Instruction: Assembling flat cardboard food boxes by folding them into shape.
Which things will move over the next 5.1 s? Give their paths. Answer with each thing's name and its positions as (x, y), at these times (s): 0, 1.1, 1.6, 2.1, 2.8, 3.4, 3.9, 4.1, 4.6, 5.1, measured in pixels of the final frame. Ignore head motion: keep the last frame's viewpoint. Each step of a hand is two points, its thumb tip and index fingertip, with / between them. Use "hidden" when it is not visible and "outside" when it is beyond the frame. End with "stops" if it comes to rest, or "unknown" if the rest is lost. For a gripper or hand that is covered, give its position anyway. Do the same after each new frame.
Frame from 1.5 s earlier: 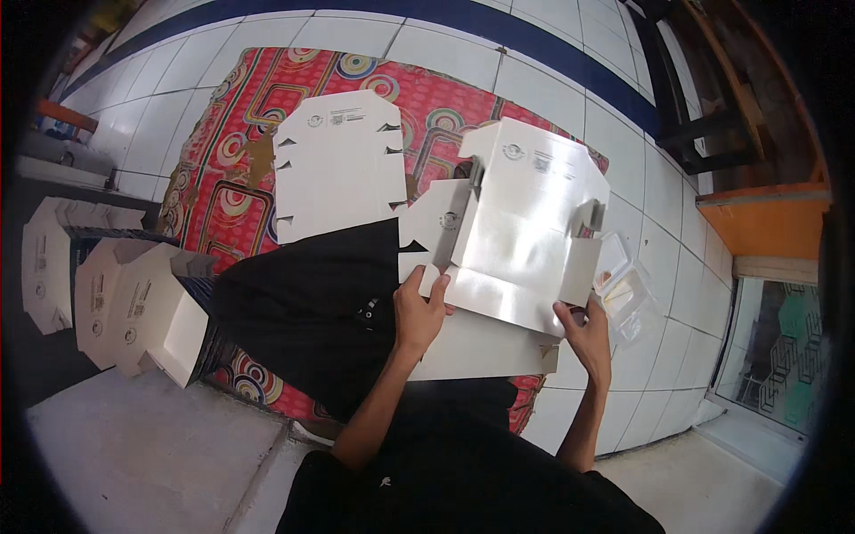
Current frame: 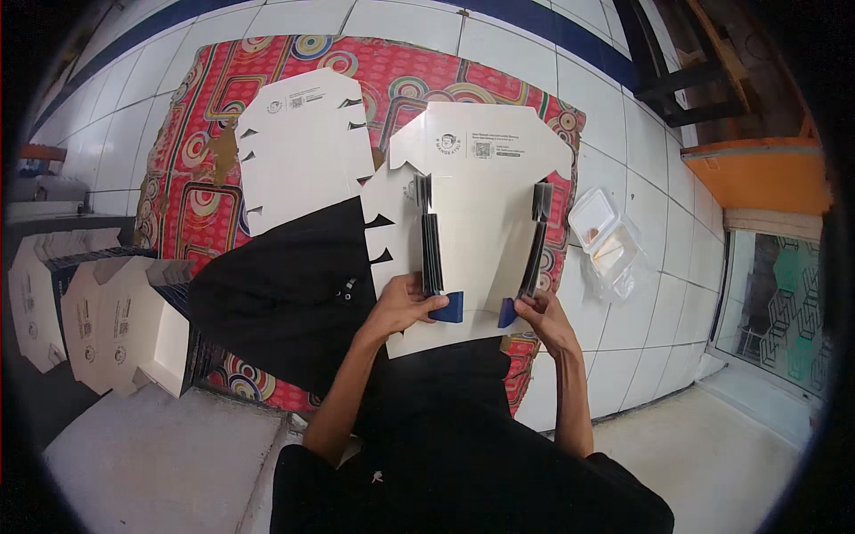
stack of creased cardboard box blanks: (484, 220) (480, 208) (489, 224) (481, 224) (482, 226) (482, 229) (479, 230) (476, 233) (479, 251) (482, 311)
left hand: (449, 298)/(436, 286) (440, 309)/(420, 267) (441, 305)/(471, 278) (439, 309)/(440, 299) (458, 294)/(445, 279) (449, 279)/(445, 256) (486, 242)/(480, 208) (497, 172)/(496, 125) (514, 194)/(513, 163) (516, 353)/(527, 327)
right hand: (515, 303)/(516, 289) (540, 281)/(535, 275) (514, 345)/(526, 299) (530, 311)/(524, 296) (494, 299)/(499, 283) (492, 292)/(503, 256) (479, 319)/(468, 294) (464, 329)/(458, 306) (525, 261)/(500, 248) (558, 274)/(528, 263)

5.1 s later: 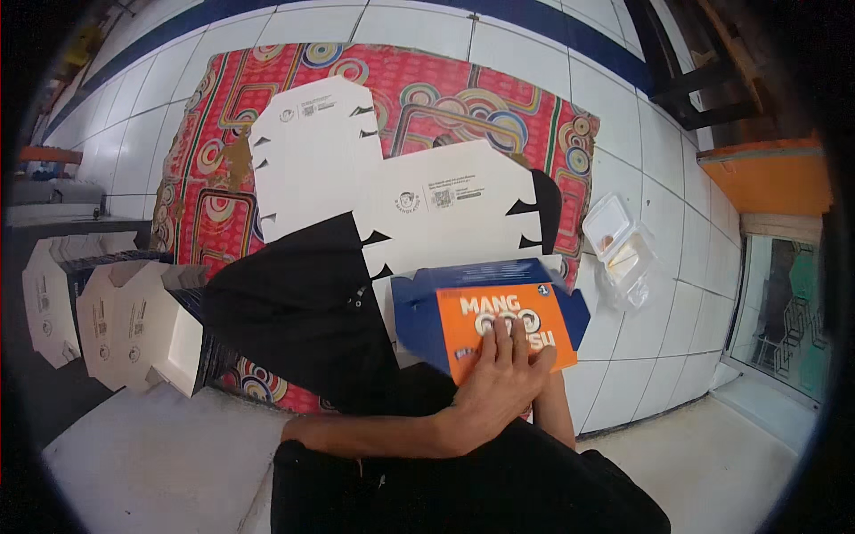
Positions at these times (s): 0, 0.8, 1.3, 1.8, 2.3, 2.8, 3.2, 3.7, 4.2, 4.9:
stack of creased cardboard box blanks: (489, 320) (472, 313) (471, 313) (471, 317) (467, 291) (456, 261) (455, 269) (425, 222) stops
white, blue and orange cardboard food box: hidden hidden hidden hidden hidden hidden (469, 258) (474, 269) (476, 257) (528, 251)
left hand: (519, 364)/(532, 339) (514, 227)/(507, 230) (546, 247)/(531, 262) (481, 224)/(469, 247) (341, 251)/(360, 241) (407, 243)/(388, 230) (410, 238)/(402, 243) (386, 275)/(389, 266) (404, 299)/(407, 288) (430, 281)/(432, 258)
right hand: (567, 283)/(537, 272) (527, 288)/(530, 290) (532, 289)/(539, 291) (533, 286)/(537, 284) (555, 263)/(567, 241) (551, 224)/(554, 233) (552, 224)/(556, 232) (407, 292)/(417, 276) (415, 270)/(425, 273) (470, 261)/(471, 250)

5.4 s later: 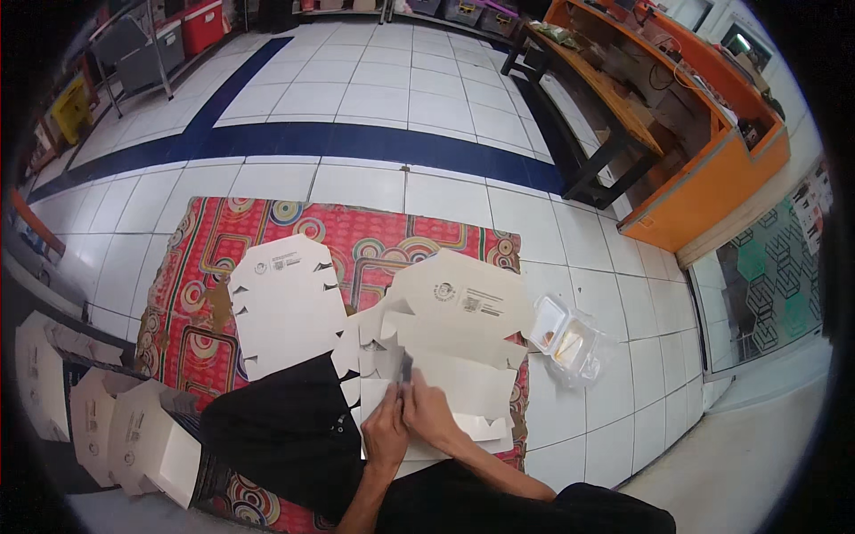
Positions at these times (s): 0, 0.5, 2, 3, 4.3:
white, blue and orange cardboard food box: (452, 354) (413, 379) (418, 379) (394, 369) (356, 373)
left hand: (398, 401)/(392, 383) (360, 365)/(355, 364) (364, 401)/(359, 397) (436, 361)/(435, 339) (401, 368)/(401, 383)
right hand: (402, 387)/(410, 378) (394, 432)/(395, 418) (373, 407)/(365, 392) (458, 381)/(469, 354) (425, 421)/(423, 412)

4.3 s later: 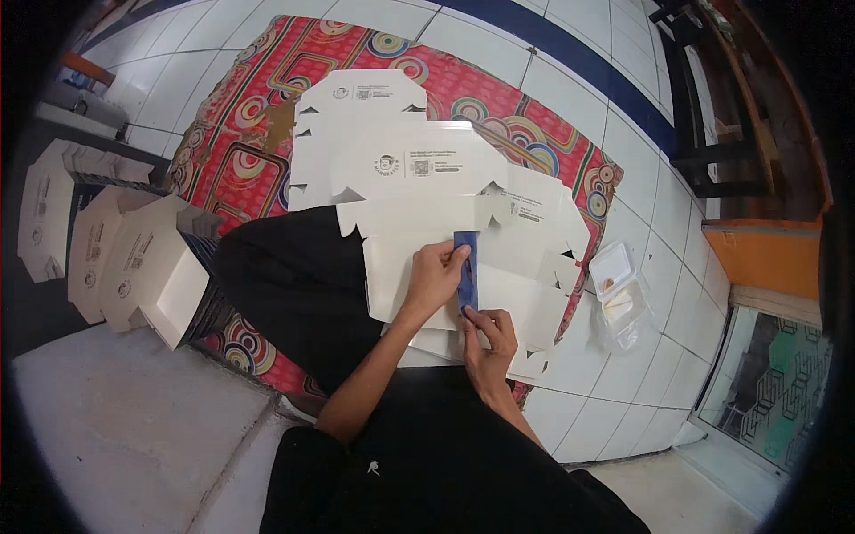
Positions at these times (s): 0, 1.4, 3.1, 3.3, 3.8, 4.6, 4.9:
white, blue and orange cardboard food box: (417, 234) (451, 271) (451, 255) (462, 261) (504, 238) (487, 239) (510, 234)
left hand: (467, 246)/(460, 263) (497, 291)/(501, 288) (395, 259)/(393, 264) (404, 258)/(400, 260) (440, 251)/(434, 233) (444, 239)/(438, 217) (464, 244)/(463, 222)
right hand: (471, 315)/(474, 305) (507, 289)/(512, 279) (421, 284)/(424, 265) (526, 272)/(551, 253) (591, 276)/(548, 281) (534, 260)/(531, 252) (558, 269)/(562, 251)

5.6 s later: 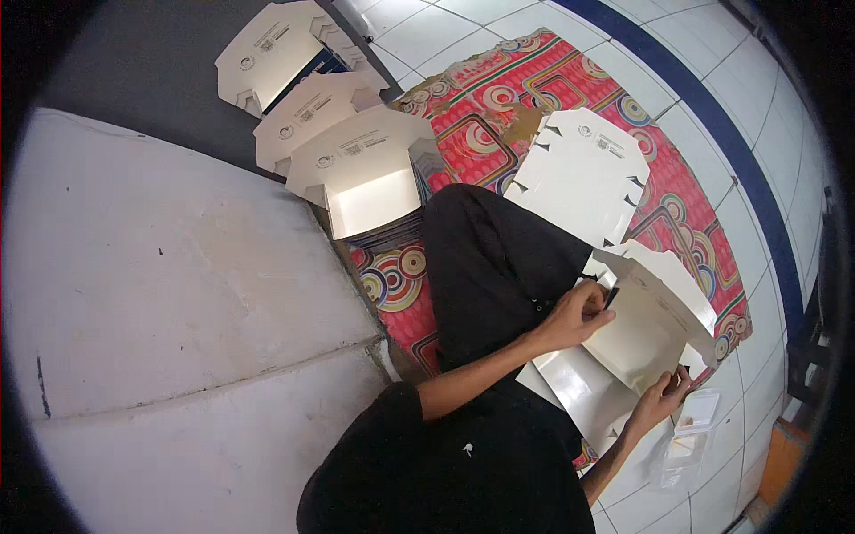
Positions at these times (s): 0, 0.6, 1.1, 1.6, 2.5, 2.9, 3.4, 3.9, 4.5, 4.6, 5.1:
white, blue and orange cardboard food box: (648, 320) (523, 250) (338, 172) (343, 170) (339, 175) (339, 177) (351, 173) (347, 173) (351, 174) (351, 173) (361, 173)
left hand: (611, 314)/(601, 306) (456, 235)/(448, 213) (315, 215)/(310, 216) (314, 209)/(310, 209) (388, 169)/(374, 174) (394, 172)/(379, 174) (408, 193)/(393, 206) (401, 202)/(389, 207) (406, 208)/(395, 215) (409, 208)/(400, 211) (401, 226)/(392, 213)
right hand: (669, 371)/(676, 364) (582, 255)/(591, 227) (422, 181)/(411, 162) (411, 171)/(412, 164) (404, 180)/(405, 160) (410, 180)/(414, 166) (411, 189)/(418, 172) (403, 205)/(413, 188) (413, 200)/(414, 183) (415, 198)/(415, 181) (421, 193)/(420, 178)

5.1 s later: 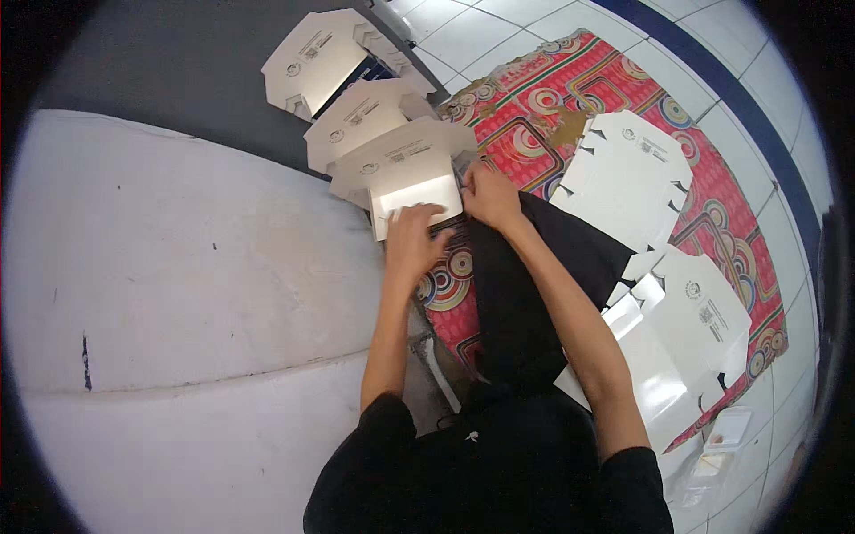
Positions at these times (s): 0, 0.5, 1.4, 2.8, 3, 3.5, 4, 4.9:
white, blue and orange cardboard food box: (671, 347) (671, 347) (658, 355) (682, 373) (678, 396) (696, 361) (702, 362) (670, 373)
left hand: (448, 228)/(438, 215) (417, 233)/(407, 228) (612, 341)/(617, 306) (631, 342)/(646, 324) (639, 336)/(646, 304) (631, 358)/(650, 334) (637, 351)/(649, 333) (654, 313)/(647, 314)
right hand: (466, 196)/(465, 181) (464, 214)/(460, 189) (662, 420)/(689, 424) (646, 351)/(650, 344) (677, 364)/(683, 355) (663, 350)/(669, 346) (655, 347)/(664, 341) (631, 343)/(637, 335)

